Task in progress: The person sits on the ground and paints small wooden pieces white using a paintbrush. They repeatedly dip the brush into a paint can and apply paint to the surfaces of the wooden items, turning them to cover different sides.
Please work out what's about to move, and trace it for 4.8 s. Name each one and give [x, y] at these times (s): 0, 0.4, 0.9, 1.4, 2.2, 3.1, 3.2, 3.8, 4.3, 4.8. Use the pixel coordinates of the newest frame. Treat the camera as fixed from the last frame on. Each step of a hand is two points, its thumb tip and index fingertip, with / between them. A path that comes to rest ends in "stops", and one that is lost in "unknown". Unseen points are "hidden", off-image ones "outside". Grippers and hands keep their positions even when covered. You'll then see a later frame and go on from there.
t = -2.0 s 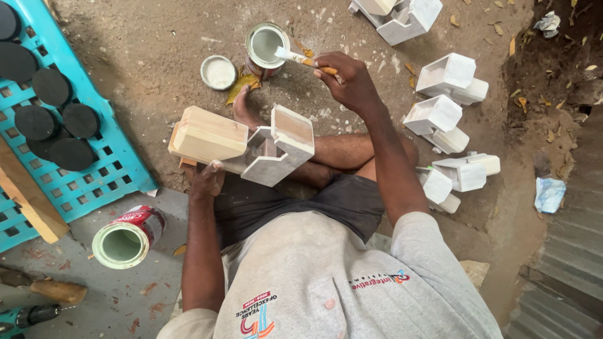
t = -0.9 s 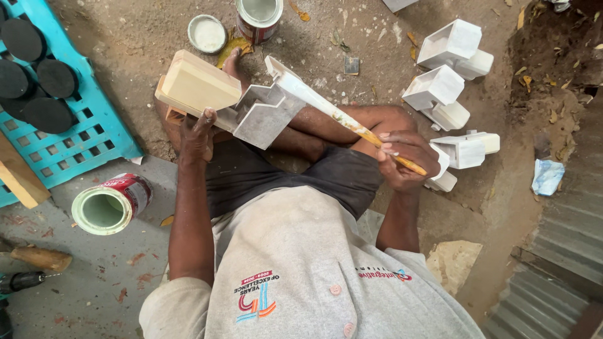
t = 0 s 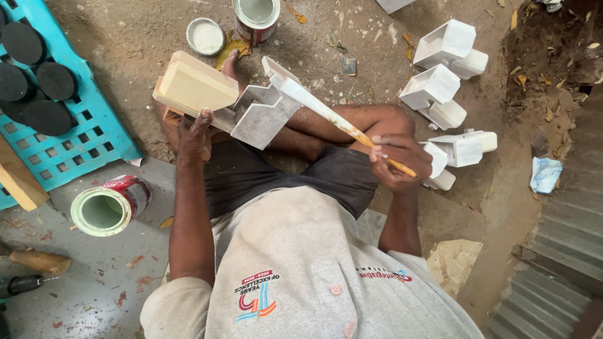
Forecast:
paintbrush with orange handle: [341, 122] [356, 143] [349, 115] [355, 137] [377, 126] [346, 122] [345, 129] [315, 140] [320, 122] [376, 123]
left hand: [208, 111]/[205, 100] [205, 109]/[202, 98] [200, 108]/[192, 95] [198, 109]/[191, 96] [200, 110]/[194, 97] [208, 111]/[204, 99] [210, 110]/[203, 97] [212, 111]/[207, 99] [213, 112]/[203, 100] [209, 112]/[202, 97]
right hand: [376, 150]/[379, 146] [391, 169]/[396, 167] [390, 126]/[392, 125] [398, 147]/[397, 146] [415, 133]/[415, 133] [375, 123]/[381, 121] [375, 130]/[380, 129] [346, 138]/[349, 133] [348, 121]/[352, 118] [408, 125]/[413, 126]

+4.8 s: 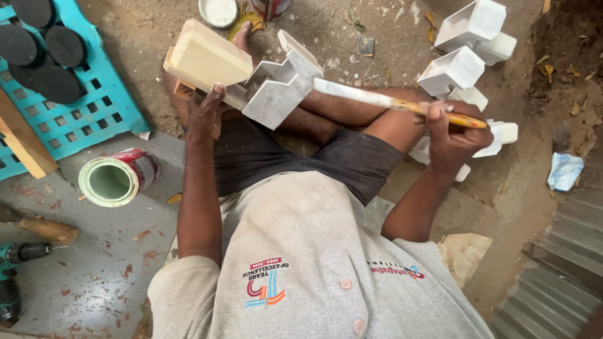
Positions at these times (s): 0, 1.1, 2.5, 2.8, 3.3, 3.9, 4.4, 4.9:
paintbrush with orange handle: [396, 104] [405, 106] [435, 156] [450, 108] [432, 65] [381, 49] [384, 44] [366, 37]
partly painted wooden toy truck: [242, 75] [240, 81] [219, 87] [209, 69] [186, 56] outside outside outside
left hand: [220, 86]/[213, 71] [217, 93]/[210, 76] [213, 140]/[164, 92] [181, 121]/[146, 60] [122, 149]/[151, 49] outside outside outside
right hand: [431, 106]/[435, 108] [461, 120]/[457, 120] [483, 199]/[495, 194] [494, 150]/[497, 143] [475, 111]/[472, 98] [408, 71]/[408, 64] [410, 60]/[406, 52] [395, 55]/[393, 48]

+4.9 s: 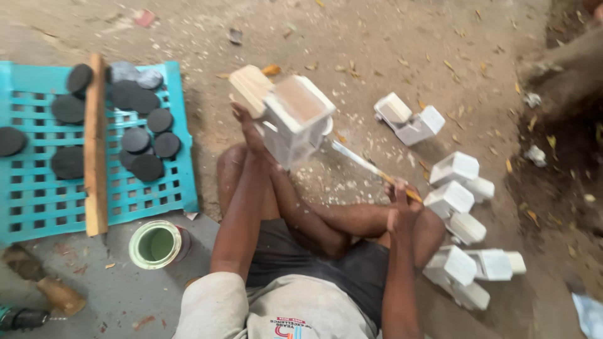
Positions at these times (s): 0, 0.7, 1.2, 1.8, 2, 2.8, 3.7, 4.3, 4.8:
paintbrush with orange handle: [379, 172] [340, 128] [327, 132] [326, 125] [333, 131] [354, 137] [412, 176] [413, 192] [410, 210]
partly painted wooden toy truck: [283, 113] [260, 130] [267, 134] [269, 133] [268, 133] [266, 133] [277, 135] [285, 131] [279, 125]
left hand: [233, 107]/[262, 87] [222, 123]/[243, 103] [227, 123]/[247, 106] [229, 122]/[251, 106] [229, 123]/[250, 108] [229, 125]/[247, 109] [233, 125]/[254, 111] [240, 124]/[262, 114] [239, 125]/[271, 120]
right hand: [402, 186]/[400, 181] [347, 125]/[350, 124] [320, 129]/[327, 130] [319, 121]/[325, 121] [333, 123]/[337, 125] [364, 139]/[366, 139] [444, 207]/[450, 200] [452, 229]/[453, 220] [447, 248]/[446, 236]

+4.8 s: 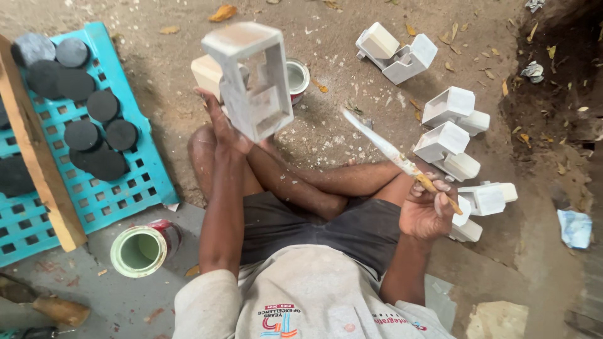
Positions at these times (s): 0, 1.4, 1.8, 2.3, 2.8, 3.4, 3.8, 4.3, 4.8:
paintbrush with orange handle: [403, 163] [440, 214] [451, 201] [422, 205] [418, 186] [397, 260] [412, 228] [410, 227] [445, 239]
partly painted wooden toy truck: [245, 83] [279, 124] [276, 77] [254, 111] [273, 125] [273, 120] [275, 120] [273, 119] [284, 125]
left hand: [197, 93]/[234, 78] [226, 129]/[286, 102] [222, 116]/[238, 83] [197, 137]/[241, 100] [215, 138]/[266, 107] [217, 135]/[254, 107] [219, 138]/[252, 110] [215, 128]/[259, 108] [228, 128]/[246, 98]
right hand: [443, 197]/[442, 186] [479, 259]/[481, 250] [488, 244]/[489, 233] [487, 227]/[487, 214] [469, 209]/[467, 198] [436, 292]/[443, 276] [439, 266]/[451, 257] [439, 251]/[448, 245] [472, 263]/[490, 249]

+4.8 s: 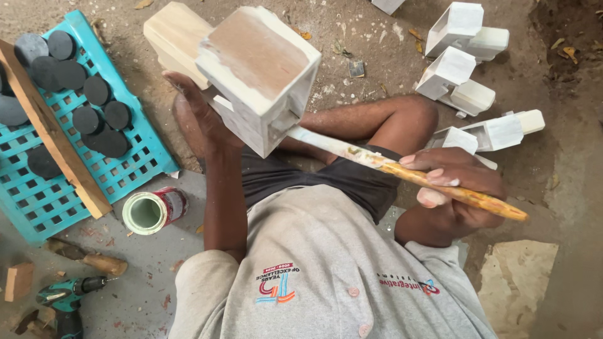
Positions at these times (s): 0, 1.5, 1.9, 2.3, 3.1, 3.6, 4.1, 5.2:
paintbrush with orange handle: [391, 167] [393, 162] [392, 162] [381, 159] [381, 162] [372, 165] [389, 162] [419, 109]
partly painted wooden toy truck: [237, 75] [256, 76] [246, 78] [256, 80] [259, 81] [256, 81] [256, 76] [195, 63]
left hand: [169, 85]/[199, 54] [186, 80]/[209, 55] [184, 80]/[217, 54] [189, 77]/[218, 52] [192, 79]/[216, 56] [192, 79]/[219, 54] [192, 76]/[219, 51] [88, 33]/[42, 4]
right hand: [418, 188]/[437, 171] [415, 181]/[438, 167] [416, 194]/[425, 167] [414, 182]/[425, 160] [414, 193]/[422, 167] [405, 188]/[408, 159] [442, 190]/[433, 167] [447, 149]/[473, 140]

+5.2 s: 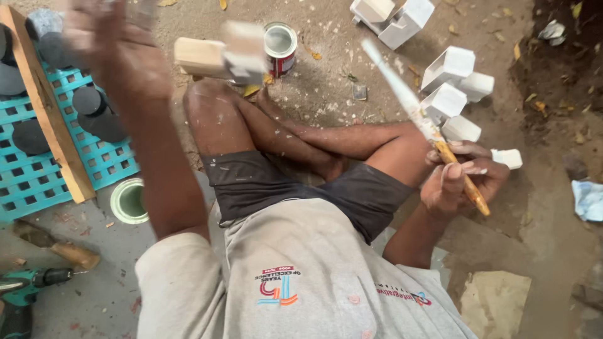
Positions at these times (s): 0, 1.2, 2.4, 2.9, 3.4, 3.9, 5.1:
paintbrush with orange handle: [429, 130] [393, 91] [374, 85] [382, 52] outside outside [284, 96]
partly painted wooden toy truck: [222, 57] outside [170, 7] outside [219, 27] [291, 74] [287, 169]
left hand: [128, 6]/outside [163, 40]/[129, 31] [172, 25]/[163, 20] [162, 43]/[142, 19] [220, 135]/[209, 123] [252, 164]/[249, 151] [237, 131]/[294, 154]
right hand: [453, 169]/[475, 163] [416, 107]/[430, 107] [398, 100]/[404, 103] [396, 91]/[390, 71] [362, 19]/outside [379, 33]/outside [315, 201]/[310, 143]

